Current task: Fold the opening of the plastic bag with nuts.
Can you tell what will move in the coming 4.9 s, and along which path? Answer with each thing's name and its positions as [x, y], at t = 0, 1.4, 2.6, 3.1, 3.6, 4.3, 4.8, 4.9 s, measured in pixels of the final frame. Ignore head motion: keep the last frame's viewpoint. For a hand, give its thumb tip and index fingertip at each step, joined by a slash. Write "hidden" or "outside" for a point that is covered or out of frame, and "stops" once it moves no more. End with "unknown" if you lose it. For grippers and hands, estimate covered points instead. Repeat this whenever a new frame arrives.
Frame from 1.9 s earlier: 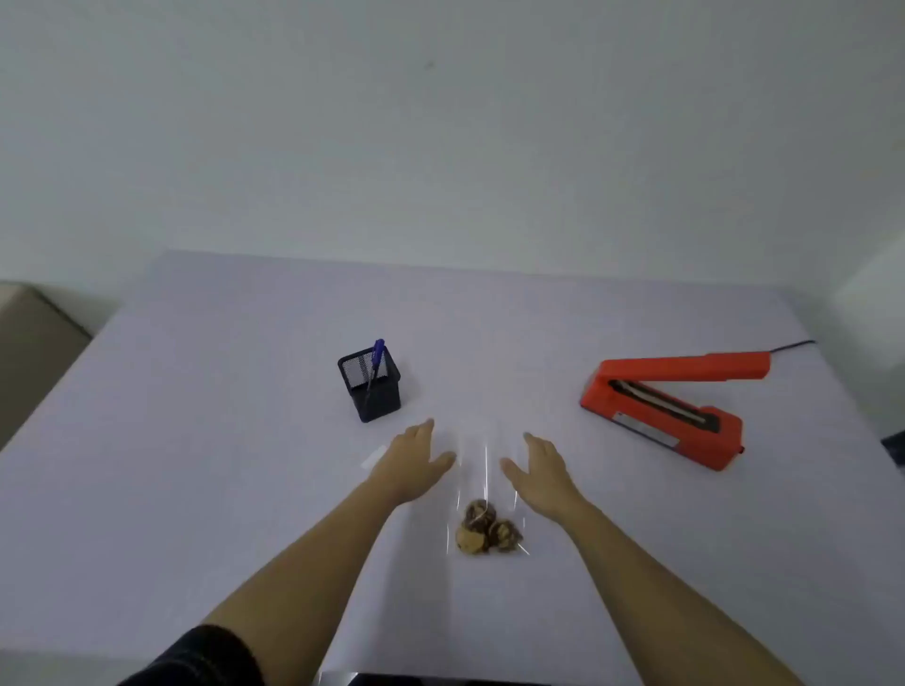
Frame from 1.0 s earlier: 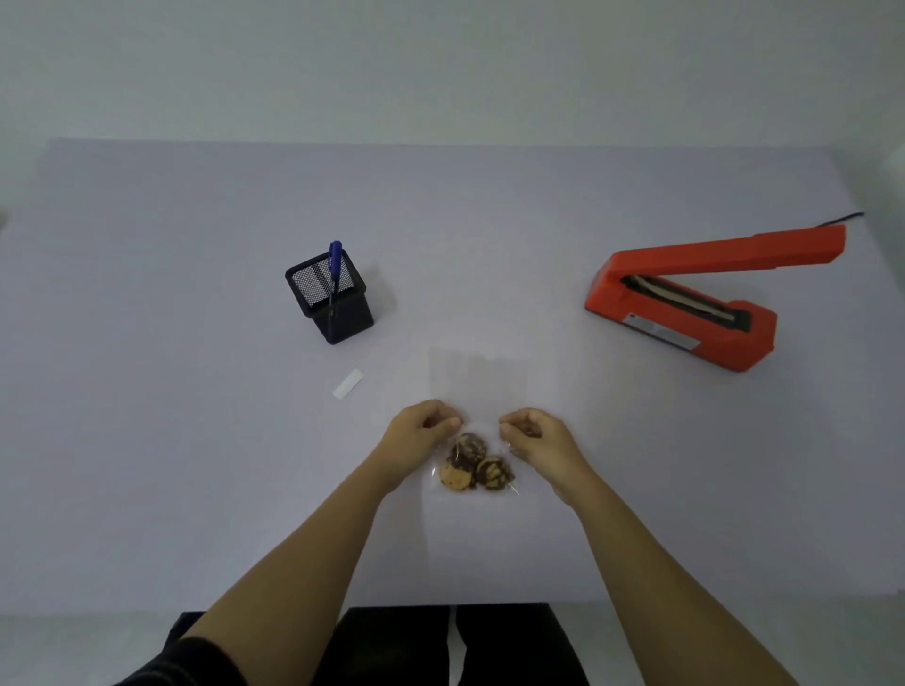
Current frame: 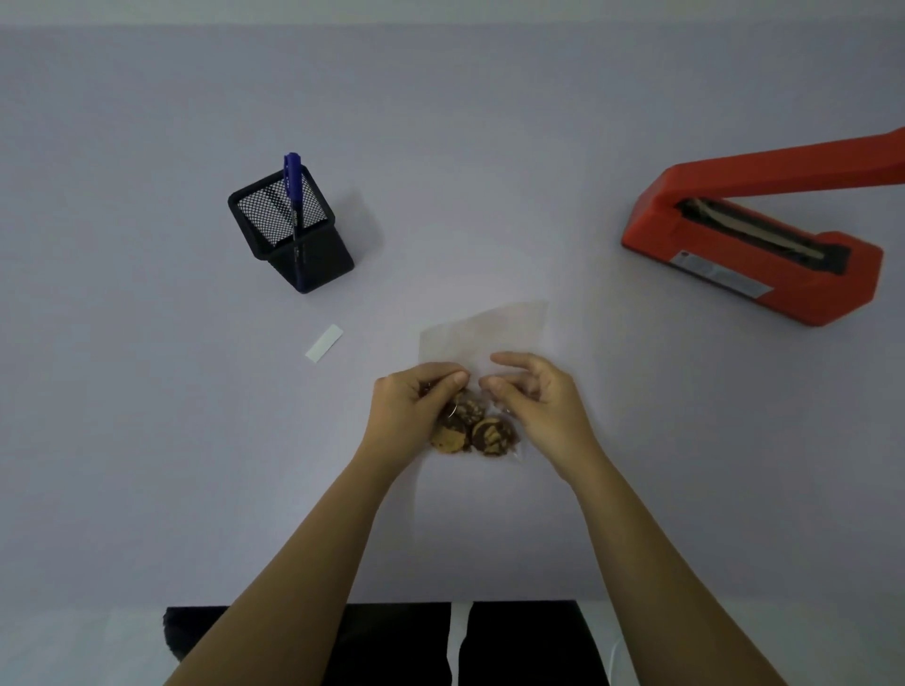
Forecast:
left hand: [460, 376]/[468, 371] [444, 383]/[450, 386] [460, 377]/[465, 375] [448, 371]/[442, 377] [459, 368]/[462, 367] [448, 375]/[461, 373] [455, 373]/[472, 315] [455, 374]/[470, 314]
right hand: [489, 380]/[491, 365] [483, 386]/[489, 371] [508, 382]/[515, 378] [517, 380]/[521, 376] [507, 378]/[500, 370] [488, 382]/[493, 370] [485, 382]/[496, 307] [487, 382]/[500, 303]

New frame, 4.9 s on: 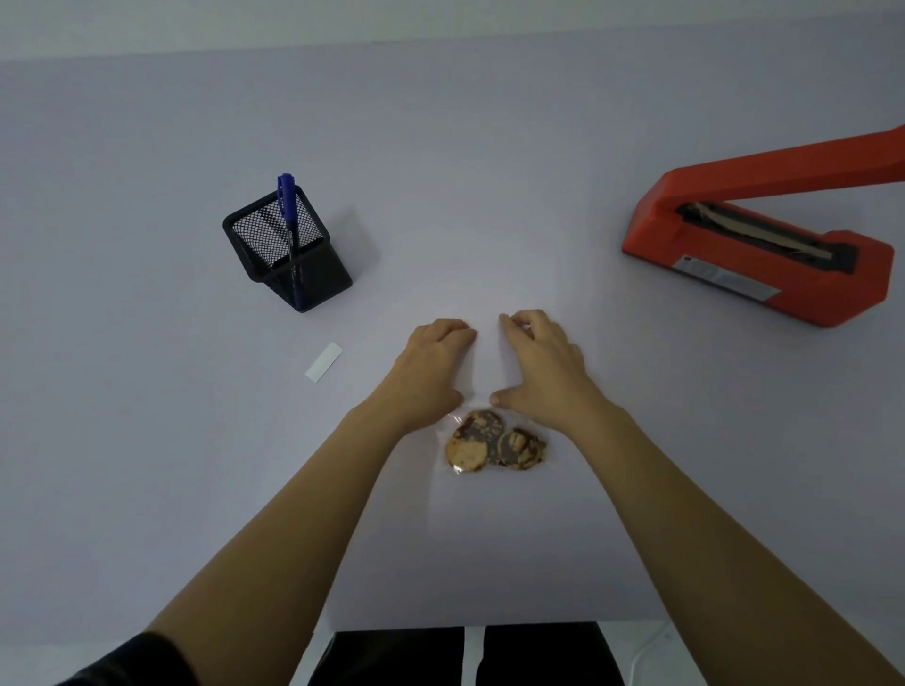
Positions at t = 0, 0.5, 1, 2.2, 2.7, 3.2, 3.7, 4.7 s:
clear plastic bag of nuts: [488, 405] [490, 404] [490, 404] [489, 405] [491, 402] [492, 401] [489, 405] [578, 387]
left hand: [458, 388]/[472, 326] [455, 385]/[473, 337] [457, 387]/[469, 345] [458, 383]/[475, 349] [466, 389]/[473, 310] [449, 387]/[437, 322] [460, 387]/[471, 348] [547, 349]/[516, 306]
right hand: [491, 394]/[502, 314] [491, 393]/[492, 338] [491, 390]/[502, 350] [491, 388]/[490, 347] [490, 387]/[502, 301] [490, 390]/[533, 317] [492, 391]/[530, 333] [637, 358]/[618, 352]

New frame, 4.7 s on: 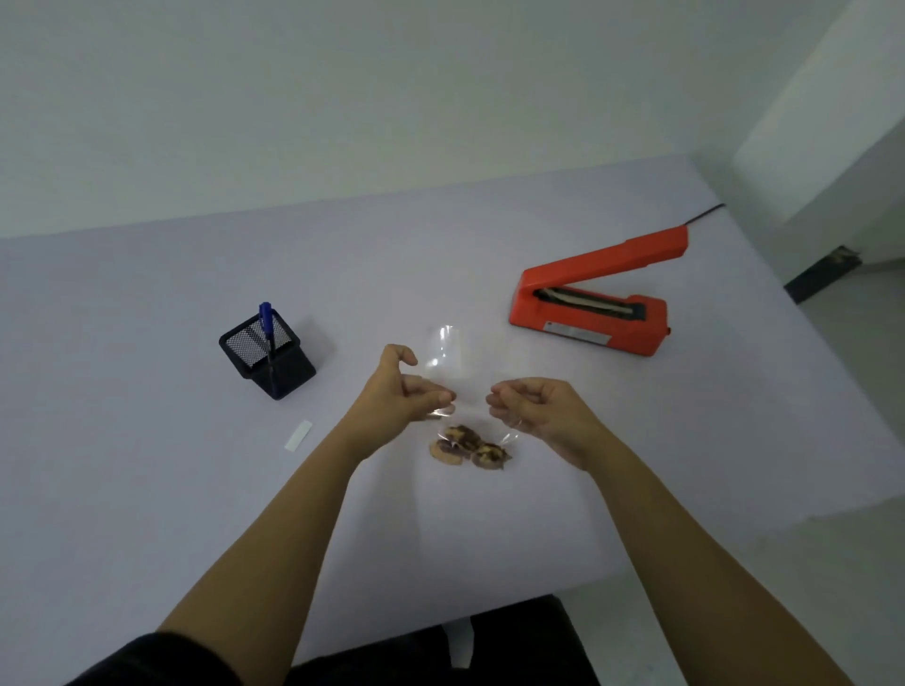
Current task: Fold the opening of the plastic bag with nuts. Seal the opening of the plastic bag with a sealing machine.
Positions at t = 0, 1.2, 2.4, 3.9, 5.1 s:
clear plastic bag of nuts: [474, 414] [592, 361] [585, 364] stops
left hand: [449, 393]/[427, 369] [560, 333]/[571, 345] [557, 323]/[567, 336] stops
right hand: [506, 390]/[495, 389] [630, 341]/[630, 338] [654, 302]/[654, 276] [649, 312]/[645, 285] [655, 307]/[644, 289]

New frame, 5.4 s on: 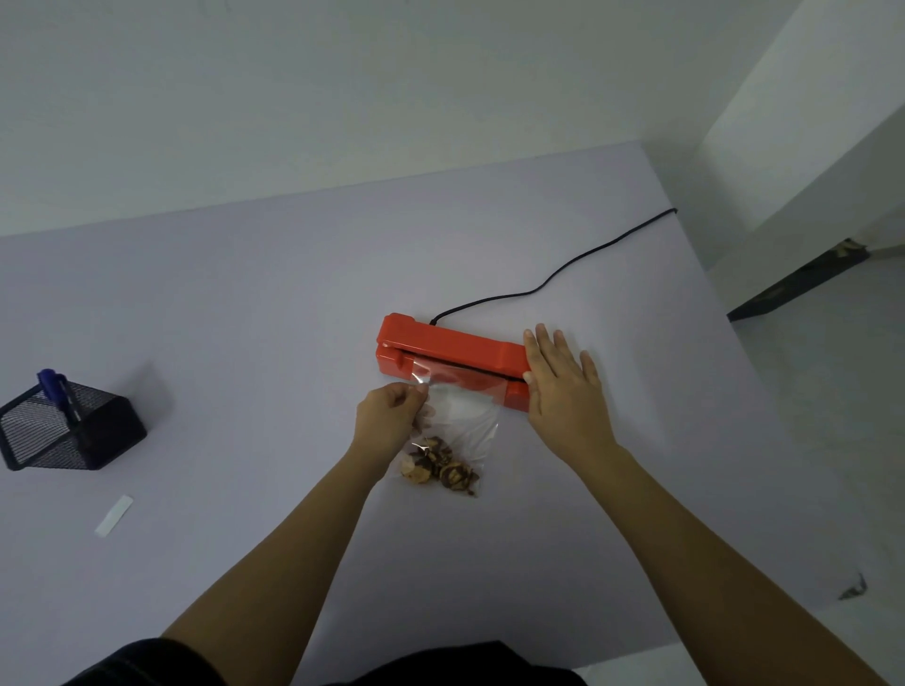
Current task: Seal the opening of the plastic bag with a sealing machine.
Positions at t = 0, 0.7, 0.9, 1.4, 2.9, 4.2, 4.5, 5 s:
clear plastic bag of nuts: [450, 438] [447, 437] [447, 437] [451, 431] [450, 415] [433, 410] [431, 416] [422, 408]
left hand: [423, 384]/[431, 404] [420, 381]/[427, 399] [421, 382]/[429, 402] [419, 382]/[427, 398] [425, 375]/[447, 353] [414, 383]/[428, 347] [418, 381]/[429, 350] [394, 392]/[403, 397]
right hand: [532, 372]/[532, 339] [530, 371]/[531, 333] [531, 365]/[542, 323] [448, 296]/[485, 197] [498, 375]/[495, 377] [450, 355]/[439, 364] [430, 365]/[424, 367] [462, 378]/[453, 372]

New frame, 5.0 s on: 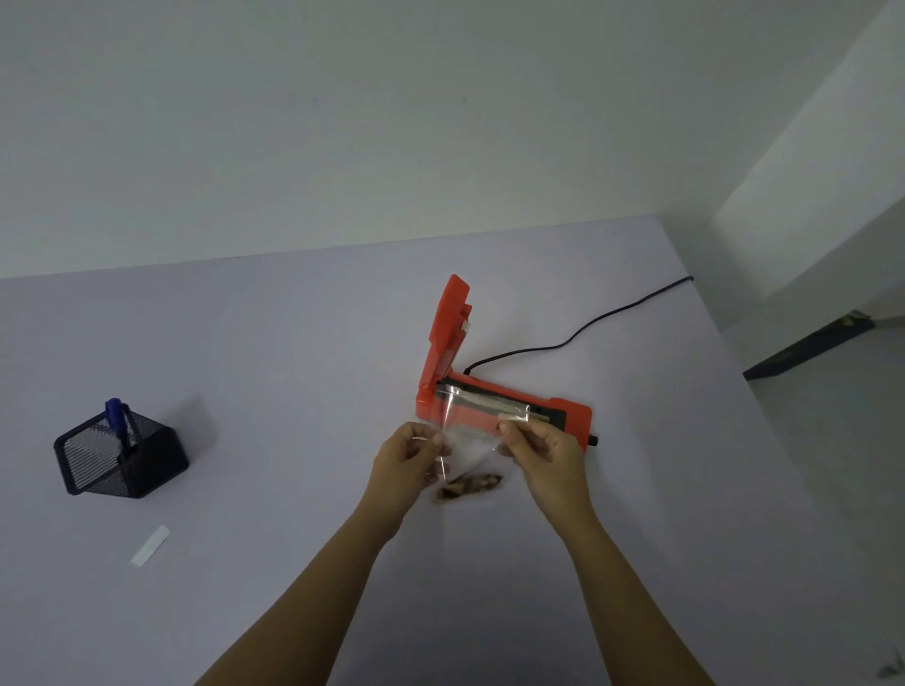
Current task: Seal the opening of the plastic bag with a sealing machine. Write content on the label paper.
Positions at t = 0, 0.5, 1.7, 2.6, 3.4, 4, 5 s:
clear plastic bag of nuts: [474, 455] [361, 602] [287, 585] stops
blue marker pen: [122, 431] [122, 431] [122, 431] [70, 387] [148, 441] [210, 517] [203, 524]
small blue pen cap: hidden hidden hidden [30, 452] [21, 555] [44, 571] [44, 571]
left hand: [434, 437]/[441, 443] [319, 549]/[324, 561] [7, 505]/[28, 493] [28, 454]/[43, 444] [12, 558]/[21, 552] [57, 574]/[39, 558] [124, 558]/[139, 559]
right hand: [502, 427]/[494, 422] [390, 543]/[395, 523] [164, 421]/[176, 404] [39, 340]/[50, 319] [105, 421]/[108, 459] [161, 494]/[156, 516] [140, 500]/[145, 521]

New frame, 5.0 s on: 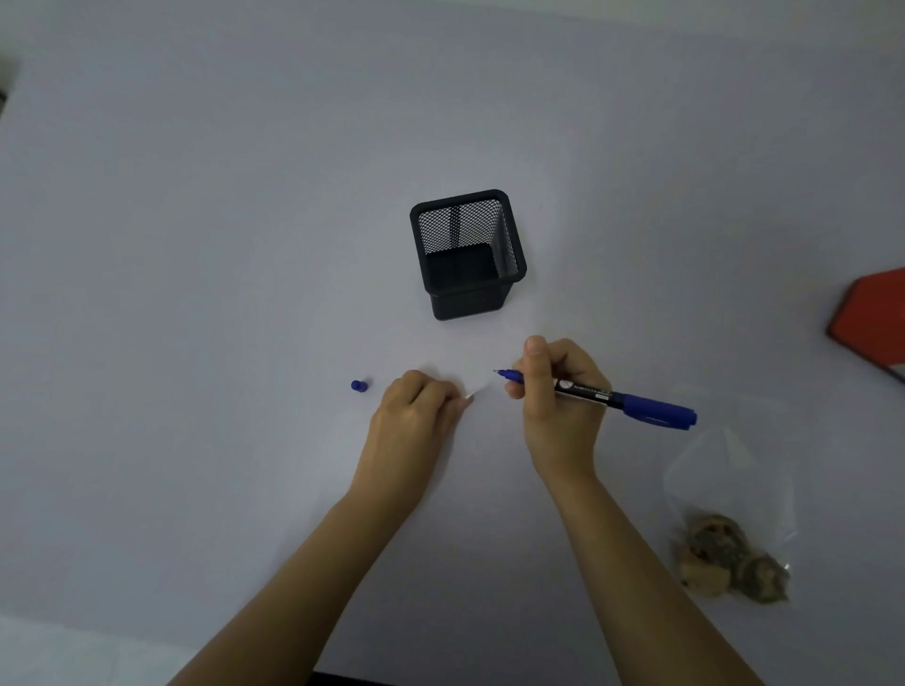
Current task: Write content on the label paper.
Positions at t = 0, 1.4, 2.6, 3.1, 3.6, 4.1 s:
blue marker pen: [597, 396] [560, 379] [552, 375] [552, 373] [554, 380] [552, 402]
left hand: [457, 399]/[449, 401] [459, 396]/[464, 393] stops
right hand: [536, 342]/[524, 369] [489, 356]/[500, 390] [490, 357]/[502, 387] [490, 355]/[502, 387] [490, 357]/[501, 387] [492, 362]/[501, 389]

